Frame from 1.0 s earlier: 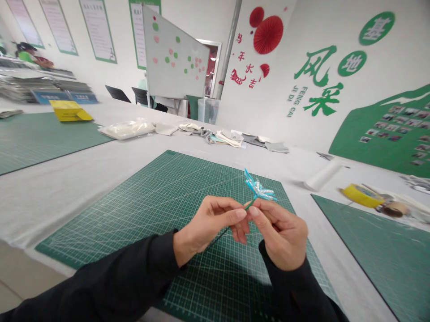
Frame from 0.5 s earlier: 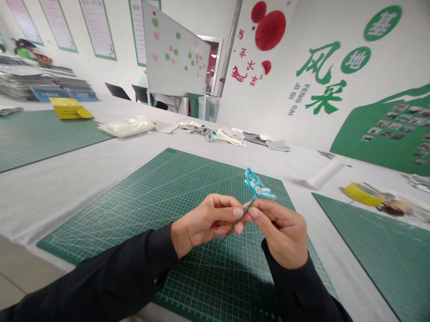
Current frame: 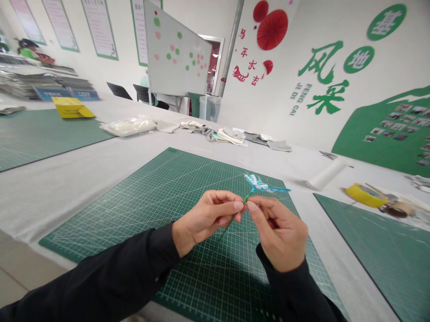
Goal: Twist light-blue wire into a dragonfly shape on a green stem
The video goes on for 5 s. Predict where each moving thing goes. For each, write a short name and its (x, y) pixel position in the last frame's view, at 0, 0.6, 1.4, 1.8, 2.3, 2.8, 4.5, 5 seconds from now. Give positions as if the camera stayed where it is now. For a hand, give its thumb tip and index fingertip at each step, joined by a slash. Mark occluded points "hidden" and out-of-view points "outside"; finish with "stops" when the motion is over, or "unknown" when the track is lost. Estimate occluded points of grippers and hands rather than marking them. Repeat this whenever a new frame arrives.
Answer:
light-blue beaded wire dragonfly on green stem: (255, 188) (257, 190) (257, 191) (257, 192) (258, 193) (257, 191) (256, 210) (282, 261)
left hand: (244, 204)/(243, 210) (249, 206)/(244, 210) (252, 207)/(245, 208) (253, 207)/(244, 209) (249, 206)/(244, 209) (249, 205)/(243, 206) (242, 219)/(243, 221) (254, 251)/(262, 257)

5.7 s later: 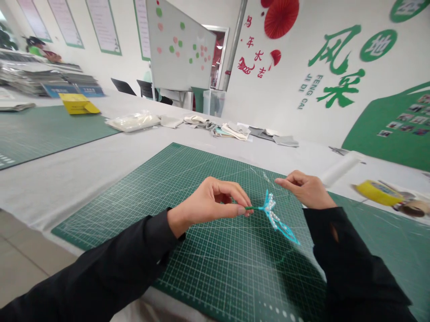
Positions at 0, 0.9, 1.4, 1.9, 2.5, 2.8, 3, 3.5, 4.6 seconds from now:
light-blue beaded wire dragonfly on green stem: (269, 211) (254, 188) (255, 183) (265, 197) (275, 221) (272, 215) (270, 211) (264, 199) (250, 172)
left hand: (250, 213)/(251, 215) (239, 196)/(237, 198) (238, 192)/(237, 196) (245, 204)/(246, 202) (253, 222)/(253, 223) (250, 218)/(251, 219) (250, 215)/(249, 217) (248, 204)/(244, 206) (243, 183)/(238, 185)
right hand: (275, 181)/(287, 189) (303, 174)/(307, 164) (246, 198)/(234, 187) (249, 189)/(249, 188) (241, 195)/(240, 197) (245, 191)/(244, 193) (247, 190)/(247, 191) (252, 191)/(252, 189) (249, 194)/(248, 196)

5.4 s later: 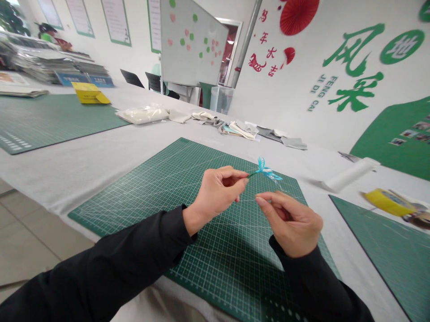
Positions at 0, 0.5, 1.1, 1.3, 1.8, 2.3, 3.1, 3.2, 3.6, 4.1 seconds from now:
light-blue beaded wire dragonfly on green stem: (261, 170) (249, 175) (257, 221) (271, 237) (283, 209) (273, 186) (284, 203) (286, 212) (288, 222) (282, 200)
left hand: (250, 180)/(251, 179) (234, 180)/(236, 188) (240, 205)/(246, 216) (251, 216)/(260, 224) (263, 207)/(265, 206) (256, 191)/(258, 190) (263, 206)/(265, 204) (263, 211)/(266, 210) (265, 220)/(266, 219) (261, 202)/(262, 202)
right hand: (260, 199)/(257, 199) (279, 206)/(274, 202) (320, 189)/(325, 182) (314, 181)/(312, 179) (273, 192)/(272, 188) (264, 196)/(252, 191) (264, 195)/(266, 193) (263, 196)/(265, 194) (262, 197)/(263, 196) (267, 195)/(268, 191)

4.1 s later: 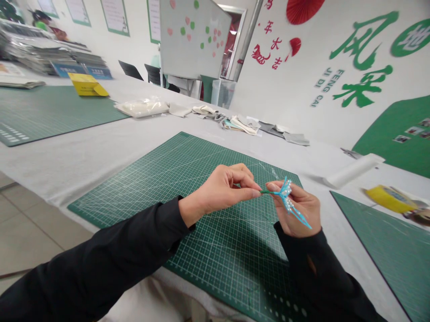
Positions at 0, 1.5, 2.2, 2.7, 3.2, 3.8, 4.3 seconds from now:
light-blue beaded wire dragonfly on green stem: (284, 194) (258, 170) (252, 206) (281, 226) (289, 205) (282, 179) (293, 199)
left hand: (262, 196)/(264, 196) (241, 173)/(247, 175) (239, 190)/(239, 199) (263, 206)/(267, 211) (264, 199)/(267, 198) (261, 185)/(265, 178) (266, 202)/(269, 197)
right hand: (268, 189)/(270, 185) (258, 194)/(255, 196) (289, 190)/(287, 184) (289, 181)/(284, 180) (278, 183)/(276, 184) (264, 193)/(264, 199) (258, 194)/(257, 198)

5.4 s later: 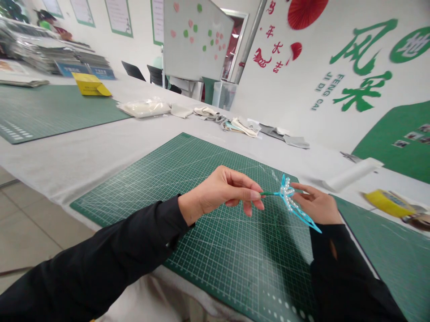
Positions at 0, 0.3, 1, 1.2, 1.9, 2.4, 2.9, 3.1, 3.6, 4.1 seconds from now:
light-blue beaded wire dragonfly on green stem: (284, 194) (283, 196) (287, 201) (287, 200) (291, 209) (294, 217) (281, 182) (269, 166) (260, 164) (259, 164)
left hand: (262, 198)/(262, 197) (263, 198)/(262, 198) (266, 203)/(269, 198) (267, 203)/(273, 181) (268, 209)/(264, 204) (267, 213)/(266, 213) (262, 189)/(259, 189) (256, 176)/(253, 176) (252, 175)/(250, 173) (250, 174)/(249, 174)
right hand: (287, 191)/(287, 185) (267, 193)/(252, 191) (263, 198)/(261, 195) (265, 195)/(264, 193) (266, 194)/(266, 192) (263, 197)/(261, 194) (267, 192)/(261, 196) (267, 190)/(256, 185) (258, 194)/(248, 190) (281, 183)/(281, 187)

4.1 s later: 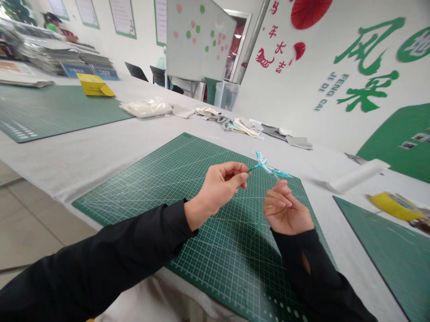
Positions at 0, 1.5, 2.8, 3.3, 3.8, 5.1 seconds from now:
light-blue beaded wire dragonfly on green stem: (261, 165) (249, 153) (250, 184) (277, 234) (291, 221) (279, 191)
left hand: (252, 175)/(250, 174) (241, 169)/(243, 165) (234, 181)/(240, 186) (253, 214)/(262, 220) (267, 214)/(272, 215) (262, 197)/(260, 195)
right hand: (283, 184)/(283, 188) (268, 190)/(260, 191) (284, 192)/(284, 187) (286, 187)/(282, 186) (261, 201)/(256, 205) (287, 180)/(283, 196)

